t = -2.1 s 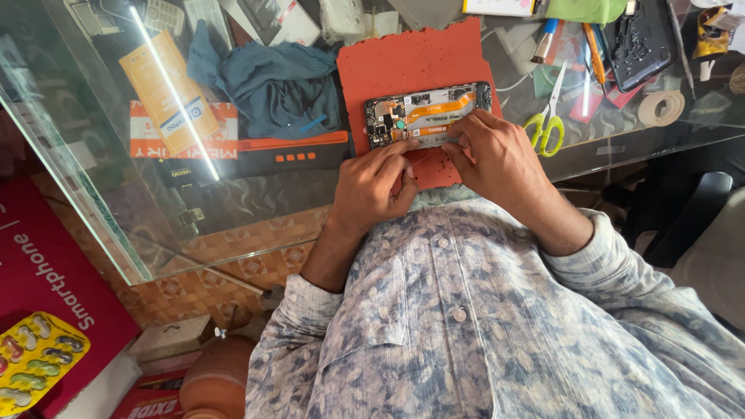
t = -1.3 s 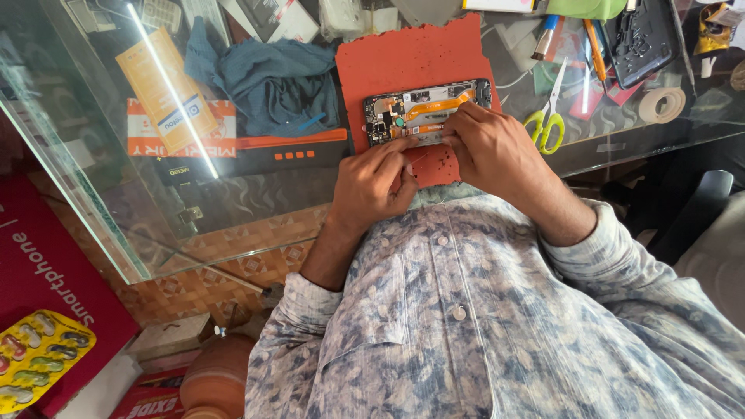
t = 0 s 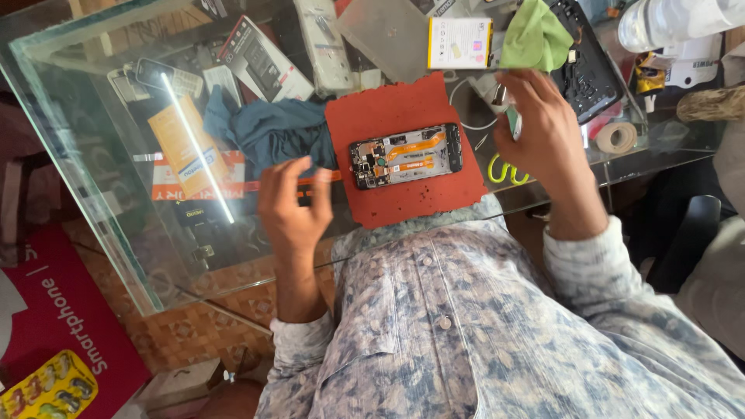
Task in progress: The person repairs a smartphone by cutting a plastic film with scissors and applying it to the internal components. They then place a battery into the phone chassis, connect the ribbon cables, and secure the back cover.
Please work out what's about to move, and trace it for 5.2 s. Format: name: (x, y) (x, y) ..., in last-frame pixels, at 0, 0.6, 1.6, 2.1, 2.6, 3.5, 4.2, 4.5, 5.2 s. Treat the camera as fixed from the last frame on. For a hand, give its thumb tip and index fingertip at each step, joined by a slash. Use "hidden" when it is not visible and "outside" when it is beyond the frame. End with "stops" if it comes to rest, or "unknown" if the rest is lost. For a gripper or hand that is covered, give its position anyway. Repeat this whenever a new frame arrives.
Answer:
opened smartphone chassis: (406, 156) (395, 149) (399, 150) (406, 149) (410, 148) (408, 148) (408, 150) (408, 149) (397, 140)
white and yellow phone battery: (460, 43) (447, 34) (459, 142) (445, 144) (437, 143) (427, 145) (427, 148) (446, 127) (470, 87)
left hand: (322, 169)/(307, 162) (377, 184)/(359, 146) (381, 179)/(365, 156) (384, 182)/(368, 157) (383, 177)/(368, 155) (384, 178)/(372, 155) (381, 167)/(372, 153) (381, 164)/(378, 158) (382, 163)/(377, 157)
right hand: (501, 116)/(500, 81) (461, 42)/(471, 25) (470, 170)/(456, 131) (456, 171)/(443, 136) (450, 170)/(438, 132) (441, 170)/(429, 134) (441, 173)/(432, 138) (456, 158)/(460, 119) (397, 178)/(396, 156)

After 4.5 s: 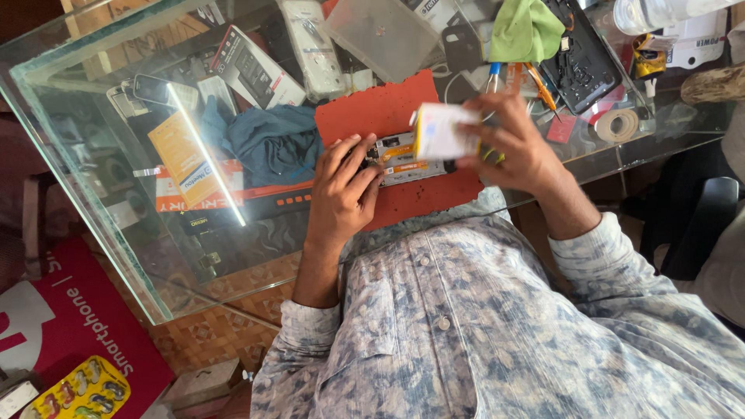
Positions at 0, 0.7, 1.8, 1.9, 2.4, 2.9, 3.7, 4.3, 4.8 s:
white and yellow phone battery: (447, 132) (469, 88) (469, 88) (469, 88) (469, 88) (469, 88) (468, 95) (439, 153) (435, 154)
left hand: (381, 174)/(378, 168) (382, 173)/(377, 168) (380, 168)/(360, 162) (382, 168)/(361, 161) (378, 168)/(355, 156) (386, 168)/(362, 155) (392, 187)/(375, 155) (376, 172)/(375, 156) (377, 174)/(373, 156)
right hand: (458, 163)/(459, 123) (398, 188)/(394, 167) (403, 182)/(391, 173) (403, 183)/(392, 173) (402, 183)/(394, 171) (450, 161)/(454, 157) (480, 130)/(478, 85) (457, 181)/(444, 149) (454, 181)/(438, 151)

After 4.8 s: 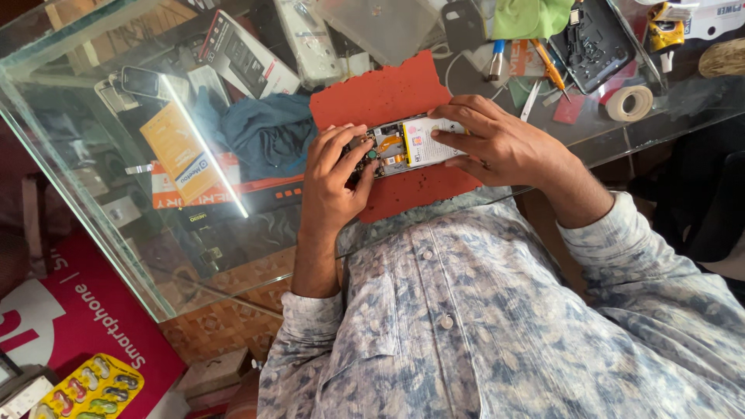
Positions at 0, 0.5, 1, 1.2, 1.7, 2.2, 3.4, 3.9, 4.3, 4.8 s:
white and yellow phone battery: (434, 140) (425, 142) (421, 144) (418, 143) (412, 146) (407, 144) (407, 140) (406, 142) stops
left hand: (373, 163)/(368, 145) (369, 162)/(369, 145) (372, 163)/(368, 147) (373, 164)/(368, 146) (374, 164)/(369, 146) (386, 165)/(368, 146) (393, 177)/(387, 161) stops
right hand: (454, 169)/(437, 137) (448, 168)/(430, 140) (443, 171)/(426, 142) (439, 170)/(423, 140) (430, 176)/(413, 146) (424, 174)/(408, 148) (420, 151)/(391, 112) (400, 141)/(388, 113) (370, 134)/(382, 116) (376, 140)/(384, 118)

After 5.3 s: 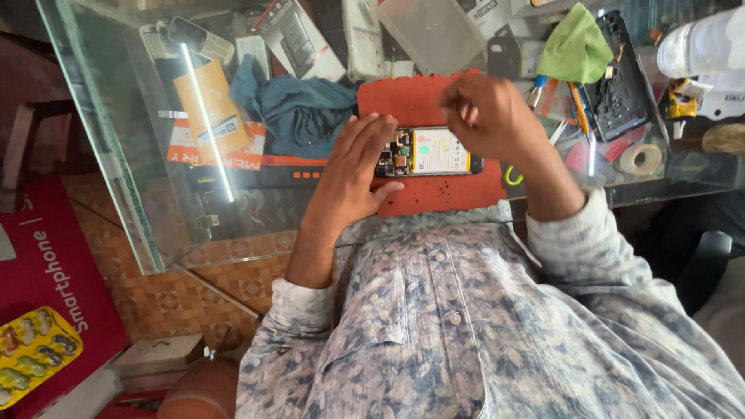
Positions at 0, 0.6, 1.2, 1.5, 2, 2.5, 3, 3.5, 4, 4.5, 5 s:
opened smartphone chassis: (430, 151) (427, 144) (410, 154) (417, 164) stops
left hand: (401, 186)/(393, 123) (405, 178)/(374, 108) (409, 136)/(402, 123) (411, 138)/(407, 132) stops
right hand: (451, 114)/(446, 106) (451, 154)/(438, 137) (434, 169)/(432, 156) (437, 148)/(436, 151) stops

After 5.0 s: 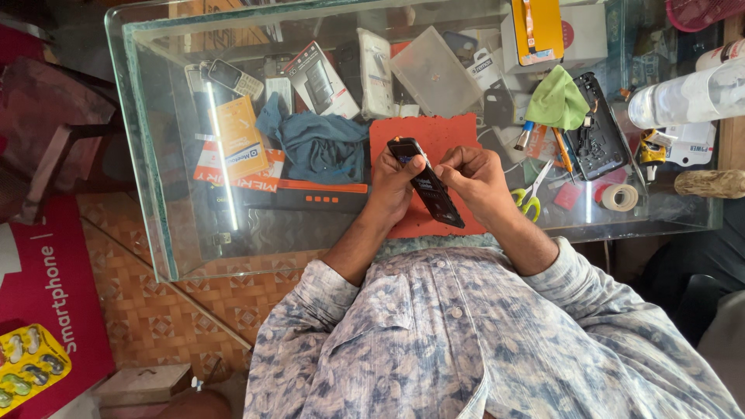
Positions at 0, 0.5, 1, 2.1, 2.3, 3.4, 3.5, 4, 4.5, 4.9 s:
opened smartphone chassis: (426, 183) (426, 183) (428, 182) (444, 176) (443, 183) (463, 202) (461, 205) (459, 183) (453, 179) (452, 182)
white and yellow phone battery: hidden hidden hidden hidden (456, 179) hidden hidden (473, 178) (460, 176) (462, 156)
left hand: (419, 158)/(416, 156) (419, 159)/(417, 161) (420, 157)/(418, 155) (418, 165)/(421, 157) (410, 184)/(415, 173) (447, 176)/(444, 162) (447, 176)/(442, 165) (413, 197)/(425, 175) (422, 202)/(421, 179) (420, 204)/(418, 184)
right hand: (438, 170)/(441, 176) (439, 170)/(441, 176) (446, 167)/(445, 173) (457, 188)/(462, 176) (461, 193)/(467, 181) (477, 217)/(486, 207) (476, 219)/(481, 207) (468, 197)/(476, 189) (456, 207)/(461, 192) (545, 250)/(541, 250)

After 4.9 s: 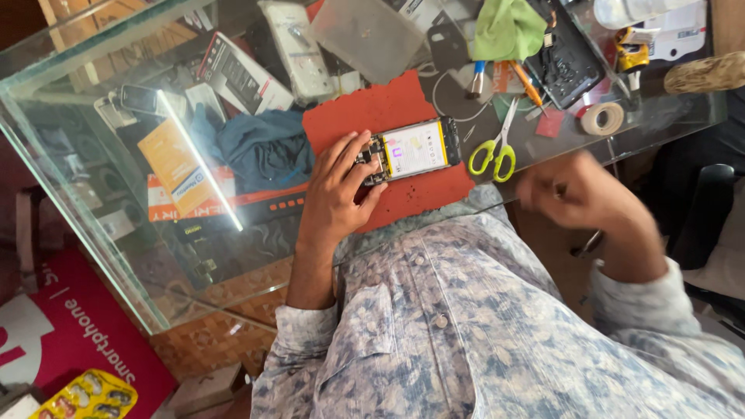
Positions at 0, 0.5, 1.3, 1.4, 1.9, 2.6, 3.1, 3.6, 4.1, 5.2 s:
opened smartphone chassis: (409, 152) (402, 127) (399, 121) (399, 122) (402, 134) (415, 157) stops
dark phone back cover with teal edge: hidden hidden (473, 205) (484, 207) (506, 219) (382, 93) (379, 96) (380, 99) (372, 101) (372, 101)
small black motherboard cover plate: hidden hidden hidden hidden (529, 219) (408, 91) (405, 92) (406, 94) (380, 159) (382, 182)
left hand: (382, 185)/(372, 165) (378, 158)/(366, 147) (375, 154)/(364, 139) (376, 155)/(365, 141) (383, 170)/(370, 148) (378, 128)/(369, 109) (393, 114)/(380, 79) (354, 117)/(348, 98) (365, 178)/(352, 157) (388, 203)/(364, 165)
right hand: (533, 194)/(528, 194) (414, 179)/(415, 164) (478, 227)/(491, 177) (501, 238)/(509, 188) (535, 251)/(524, 186) (417, 133)/(392, 55) (413, 108)/(414, 68) (419, 99)/(425, 87) (396, 181)/(389, 175) (398, 199)/(376, 169)

